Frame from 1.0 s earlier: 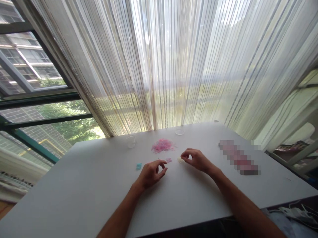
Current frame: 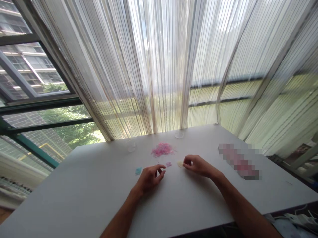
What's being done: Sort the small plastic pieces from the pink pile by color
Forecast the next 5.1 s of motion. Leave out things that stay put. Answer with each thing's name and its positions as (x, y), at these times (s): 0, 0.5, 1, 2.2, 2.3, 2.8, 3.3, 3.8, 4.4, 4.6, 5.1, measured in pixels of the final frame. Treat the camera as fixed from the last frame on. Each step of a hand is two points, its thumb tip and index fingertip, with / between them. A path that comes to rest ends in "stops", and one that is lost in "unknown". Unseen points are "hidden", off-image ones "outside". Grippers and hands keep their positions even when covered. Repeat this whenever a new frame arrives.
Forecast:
small yellow plastic piece: hidden hidden hidden (155, 146) (155, 145) (163, 154) (168, 171) (168, 172) (169, 172) (168, 172) (163, 170)
left hand: (164, 172)/(166, 169) (164, 172)/(166, 170) (166, 165)/(166, 164) (154, 147)/(155, 148) (153, 146)/(154, 146) (163, 155)/(163, 155) (167, 173)/(167, 173) (166, 172)/(166, 172) (165, 174)/(166, 175) (164, 174)/(166, 175) (161, 171)/(162, 171)
right hand: (184, 165)/(185, 167) (183, 166)/(186, 168) (184, 160)/(183, 161) (183, 155)/(181, 157) (183, 155)/(181, 157) (179, 159)/(176, 155) (171, 173)/(170, 174) (172, 172)/(172, 174) stops

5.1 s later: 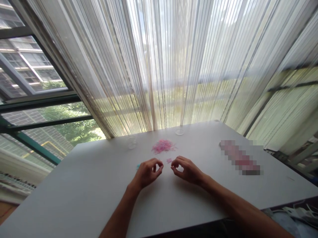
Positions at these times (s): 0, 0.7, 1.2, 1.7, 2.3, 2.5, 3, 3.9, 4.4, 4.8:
small yellow plastic piece: (163, 166) (149, 161) (168, 170) (170, 169) (172, 168) (173, 167) (183, 159) (182, 158) (182, 159) hidden
left hand: (162, 167)/(163, 167) (148, 162)/(148, 163) (165, 171)/(167, 171) (166, 170)/(167, 171) (165, 170)/(166, 170) (165, 170)/(166, 170) (165, 170)/(166, 171) (165, 171)/(166, 172) (164, 168)/(164, 170) (154, 145)/(157, 142)
right hand: (174, 167)/(173, 168) (182, 152)/(180, 152) (172, 170)/(170, 167) (174, 170)/(173, 171) (174, 169)/(174, 170) (176, 167)/(175, 168) (184, 159)/(184, 160) (184, 159)/(183, 160) (184, 160)/(184, 161) (185, 155)/(185, 157)

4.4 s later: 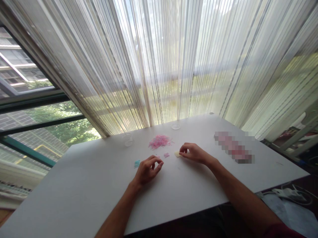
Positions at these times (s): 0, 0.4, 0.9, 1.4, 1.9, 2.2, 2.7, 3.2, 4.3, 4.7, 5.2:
small purple plastic piece: hidden hidden hidden hidden hidden hidden (154, 140) (149, 146) (146, 146) (155, 150) (165, 161)
left hand: (161, 164)/(162, 165) (150, 142)/(153, 138) (151, 142)/(152, 142) (152, 140)/(153, 140) (154, 139)/(153, 140) (154, 139)/(153, 140) (155, 140)/(153, 142) (149, 145)/(148, 145) (146, 145)/(145, 146) (154, 151)/(153, 152) (163, 163)/(163, 162)
right hand: (181, 154)/(181, 155) (182, 149)/(181, 151) (182, 148)/(182, 151) (182, 148)/(181, 151) (182, 148)/(181, 151) (182, 148)/(181, 151) (182, 149)/(181, 151) (182, 147)/(181, 150) (181, 147)/(180, 150) (177, 149)/(175, 148) (169, 162)/(166, 161)

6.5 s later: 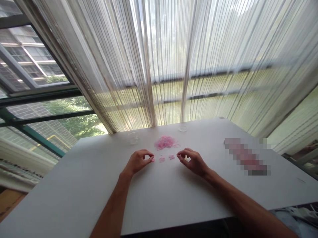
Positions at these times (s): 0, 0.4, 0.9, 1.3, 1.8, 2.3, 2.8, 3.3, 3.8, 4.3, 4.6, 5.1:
small purple plastic piece: (154, 157) (155, 158) (171, 167) (171, 164) (172, 161) (172, 160) (172, 157) (173, 157) hidden hidden hidden hidden
left hand: (153, 158)/(153, 158) (154, 159)/(153, 159) (169, 168)/(171, 168) (168, 165)/(169, 166) (166, 163)/(168, 163) (167, 163)/(168, 161) (172, 160)/(171, 156) (173, 159)/(171, 157) (159, 149)/(161, 148) (166, 141)/(167, 140) (166, 140)/(167, 142) (164, 138)/(164, 139)
right hand: (179, 156)/(178, 158) (179, 156)/(178, 157) (173, 166)/(172, 167) (174, 165)/(174, 167) (176, 161)/(175, 162) (176, 160)/(175, 160) (177, 156)/(171, 156) (178, 156)/(172, 157) (185, 148)/(180, 146) (187, 145)/(183, 145) stops

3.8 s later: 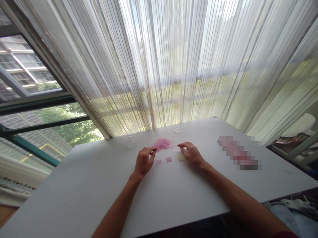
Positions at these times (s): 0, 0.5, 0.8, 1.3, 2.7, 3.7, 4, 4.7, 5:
small light pink plastic piece: hidden hidden hidden hidden (171, 144) (167, 162) (166, 163) (155, 162) (156, 163)
left hand: (155, 151)/(157, 149) (162, 143)/(163, 141) (162, 142)/(164, 143) (160, 139)/(160, 140) (170, 145)/(171, 145) (166, 164)/(167, 164) (164, 165)/(165, 164) (153, 164)/(155, 162) (154, 164)/(155, 163)
right hand: (181, 148)/(176, 147) (183, 145)/(179, 145) (182, 146)/(179, 145) (183, 145)/(179, 146) (182, 146)/(180, 146) (170, 164)/(169, 164) (169, 164)/(169, 165) (185, 145)/(181, 144) (186, 149)/(178, 153)

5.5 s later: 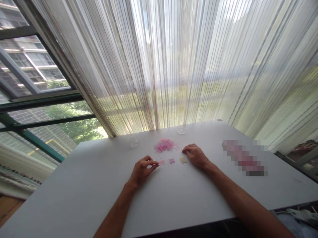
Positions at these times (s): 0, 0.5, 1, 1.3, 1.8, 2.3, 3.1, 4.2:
small light pink plastic piece: (159, 164) (150, 158) (162, 164) (161, 164) (161, 165) (161, 166) stops
left hand: (157, 165)/(159, 164) (148, 159)/(150, 157) (160, 165)/(162, 164) (159, 165)/(160, 165) (159, 166)/(160, 164) (159, 166)/(160, 165) (159, 169)/(160, 166) (160, 162)/(161, 161)

